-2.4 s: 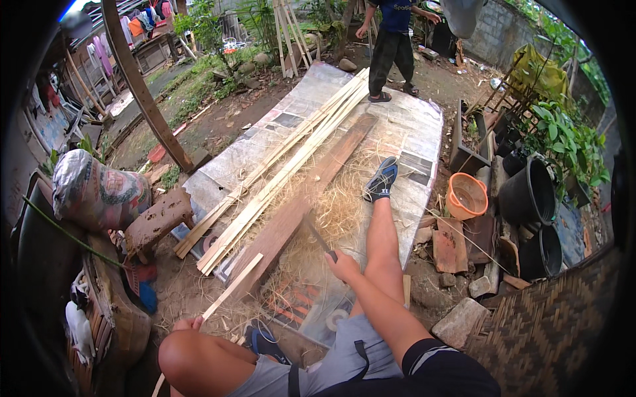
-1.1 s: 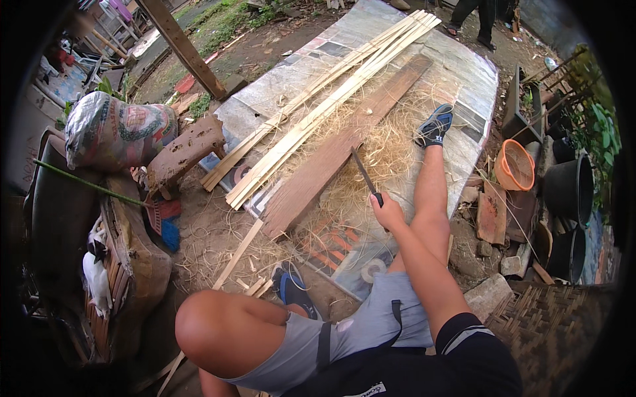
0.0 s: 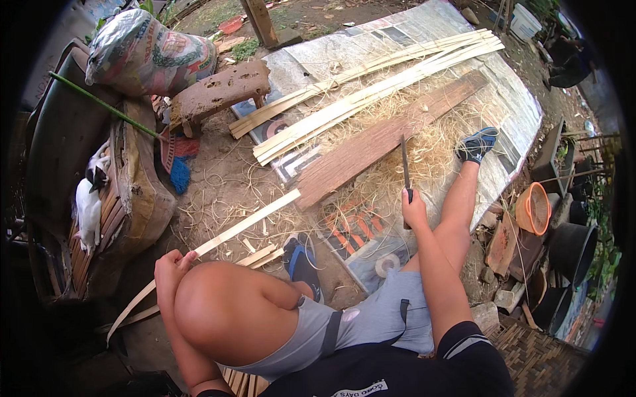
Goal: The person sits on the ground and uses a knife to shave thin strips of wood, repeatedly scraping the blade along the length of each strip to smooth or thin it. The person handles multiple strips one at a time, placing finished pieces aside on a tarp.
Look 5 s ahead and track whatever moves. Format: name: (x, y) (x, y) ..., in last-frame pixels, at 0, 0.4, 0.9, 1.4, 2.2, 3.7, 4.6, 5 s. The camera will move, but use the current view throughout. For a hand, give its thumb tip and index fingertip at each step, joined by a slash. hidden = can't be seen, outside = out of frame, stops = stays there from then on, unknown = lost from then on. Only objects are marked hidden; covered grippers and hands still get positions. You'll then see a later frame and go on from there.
knife with black handle: (406, 177) (404, 175) (406, 176) (408, 176) (402, 184) (339, 175) (353, 160) (350, 172)
long thin pale wood strip: (199, 252) (224, 233) (200, 257) (181, 297) hidden hidden hidden hidden
long thin pale wood strip: hidden hidden hidden hidden (386, 88) (407, 124) (406, 132) (412, 133)
left hand: (193, 255)/(181, 272) (230, 231)/(212, 244) (206, 254)/(196, 263) (191, 279)/(185, 279) (259, 155)/(256, 152) (381, 145)/(367, 135) (394, 140)/(386, 146) (398, 142)/(389, 146)
right hand: (403, 190)/(408, 196) (402, 189)/(407, 193) (404, 190)/(408, 193) (406, 189)/(410, 194) (403, 202)/(409, 199) (340, 215)/(349, 201) (340, 220)/(344, 208) (337, 236)/(332, 229)

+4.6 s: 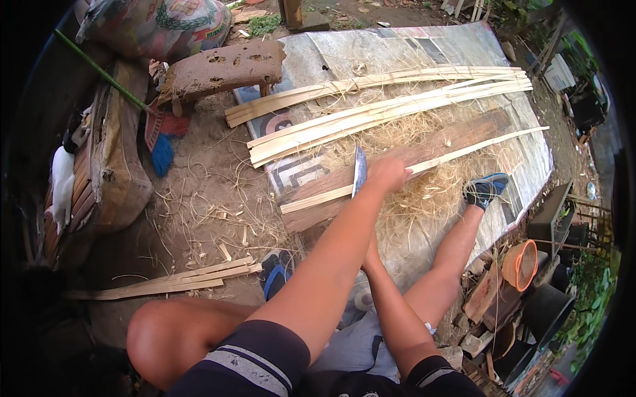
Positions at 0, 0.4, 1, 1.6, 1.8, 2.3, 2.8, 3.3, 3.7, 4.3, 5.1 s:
knife with black handle: (359, 181) (352, 192) (285, 247) (349, 207) (360, 195) (321, 215) (328, 212) (328, 206) (273, 251) (343, 194) (264, 252)
left hand: (410, 171)/(399, 173) (414, 175)/(402, 175) (412, 183)/(395, 176) (411, 172)/(398, 177) (412, 172)/(399, 176) (410, 168)/(397, 175) (415, 172)/(402, 175) (405, 178)/(396, 173) (404, 177)/(394, 171) (396, 168)/(396, 168) (398, 168)/(392, 166)
right hand: (331, 244)/(337, 229) (323, 259)/(319, 249) (308, 266)/(312, 260) (341, 264)/(346, 245) (342, 261)/(345, 246) (323, 264)/(324, 247) (317, 271)/(313, 257) (324, 264)/(329, 246) (294, 279)/(291, 265) (310, 256)/(317, 239) (282, 271)/(288, 259)

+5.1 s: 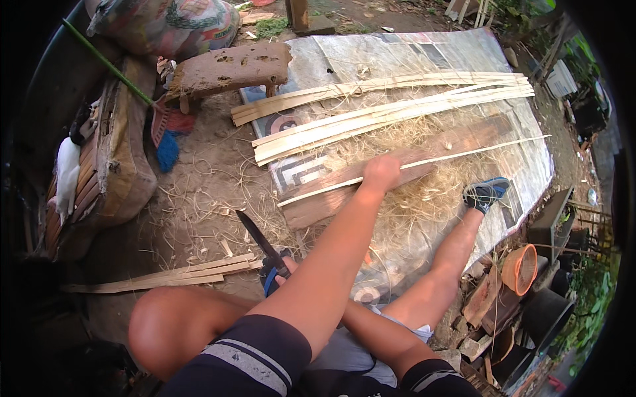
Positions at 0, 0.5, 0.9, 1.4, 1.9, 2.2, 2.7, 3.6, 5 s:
knife with black handle: (266, 248) (298, 227) (325, 210) (298, 209) (394, 206) (402, 206) (312, 224) (332, 214) (324, 211)
long thin pale wood strip: (423, 162) (420, 166) (429, 162) (439, 155) (443, 163) (433, 161) (418, 166) (422, 163) (408, 158)
left hand: (401, 171)/(395, 168) (409, 175)/(398, 171) (414, 173)/(400, 170) (398, 172)/(387, 158) (313, 170)/(296, 157) (288, 205)/(280, 216) (286, 219)/(279, 223) (265, 220)/(263, 231) (266, 222)/(258, 233)
right hand: (283, 267)/(289, 256) (304, 256)/(307, 251) (300, 265)/(301, 256) (296, 264)/(301, 240) (381, 240)/(396, 224) (395, 245)/(413, 226) (344, 232)/(359, 229) (367, 224)/(379, 223) (337, 236)/(352, 228)

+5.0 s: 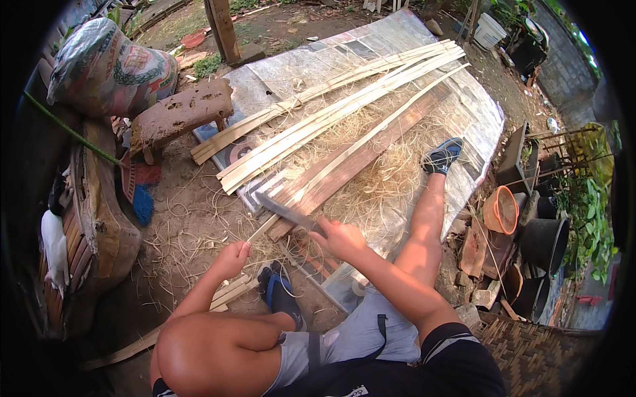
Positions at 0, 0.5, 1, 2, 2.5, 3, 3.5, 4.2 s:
knife with black handle: (297, 217) (310, 205) (347, 178) (301, 227) (281, 249) (382, 166) (382, 166) (401, 185)
long thin pale wood strip: (356, 148) (351, 150) (356, 152) (361, 148) (359, 146) (353, 148) (328, 135) (386, 147)
left hand: (249, 243)/(246, 256) (252, 253)/(245, 258) (246, 247)/(247, 259) (250, 251)/(241, 258) (250, 253)/(243, 269) (234, 255)/(230, 269) (232, 249)/(227, 259) (241, 251)/(240, 274)
right hand: (315, 235)/(326, 224) (329, 218)/(342, 212) (344, 200)/(356, 200) (327, 237)/(339, 230) (315, 242)/(327, 232) (371, 187)/(380, 190) (376, 193)/(378, 192) (394, 199)/(394, 201)

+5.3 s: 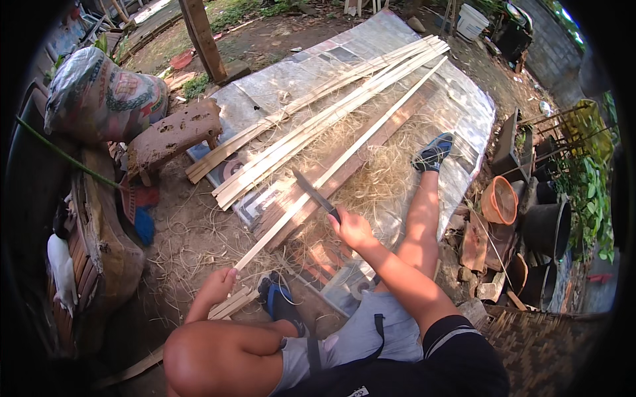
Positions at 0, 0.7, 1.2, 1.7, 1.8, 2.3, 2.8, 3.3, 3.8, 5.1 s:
knife with black handle: (319, 198) (351, 175) (337, 188) (304, 213) (358, 176) (327, 187) (278, 252) (267, 264) (279, 254) (349, 177)
long thin pale wood strip: (339, 163) (321, 178) (326, 180) (314, 182) (317, 190) (305, 191) (304, 193) (301, 196) (301, 203) (298, 201)
left hand: (232, 271)/(231, 282) (212, 286)/(214, 296) (234, 275)/(225, 280) (230, 279)/(222, 284) (225, 282)/(220, 288) (226, 283)/(228, 297) (246, 269)/(238, 274) (246, 266)/(244, 276) (240, 278)/(240, 290) (218, 294)/(221, 301)
right hand: (322, 226)/(331, 216) (352, 193)/(361, 194) (339, 211)/(347, 209) (329, 224)/(337, 216) (349, 203)/(358, 198) (333, 211)/(342, 207) (299, 269)/(307, 257) (296, 263)/(302, 248) (307, 266)/(307, 245) (345, 201)/(355, 198)

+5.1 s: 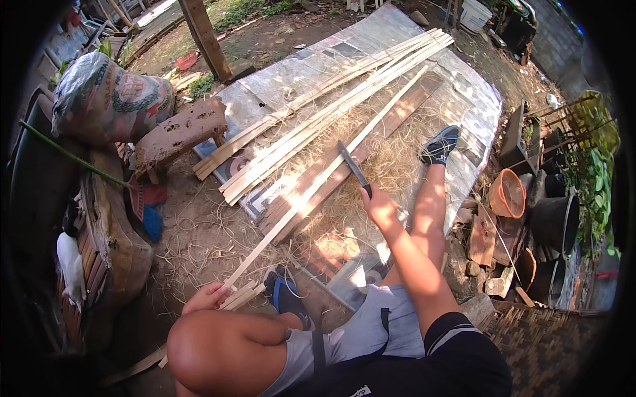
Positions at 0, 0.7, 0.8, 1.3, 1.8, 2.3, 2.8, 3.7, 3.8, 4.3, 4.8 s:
knife with black handle: (357, 172) (276, 258) (320, 200) (321, 203) (284, 253) (297, 218) (286, 240) (349, 171) (314, 202) (290, 243) (280, 257)
long thin pale wood strip: (306, 197) (301, 200) (301, 206) (305, 202) (300, 203) (297, 204) (293, 206) (287, 215) (292, 216) stops
left hand: (227, 287)/(230, 294) (246, 263)/(245, 276) (245, 266)/(244, 280) (246, 267)/(249, 281) (255, 261)/(248, 265) (248, 265)/(245, 273) (244, 271)/(240, 277) (225, 288)/(229, 295) (245, 271)/(242, 275) (253, 262)/(245, 269) (245, 273)/(244, 283)
right hand: (352, 196)/(363, 192) (309, 245)/(314, 230) (330, 220)/(338, 209) (324, 229)/(333, 217) (317, 243)/(324, 231) (322, 226)/(330, 213) (314, 239)/(320, 223) (347, 193)/(357, 192) (324, 224)/(332, 216) (317, 246)/(324, 233) (313, 248)/(318, 231)

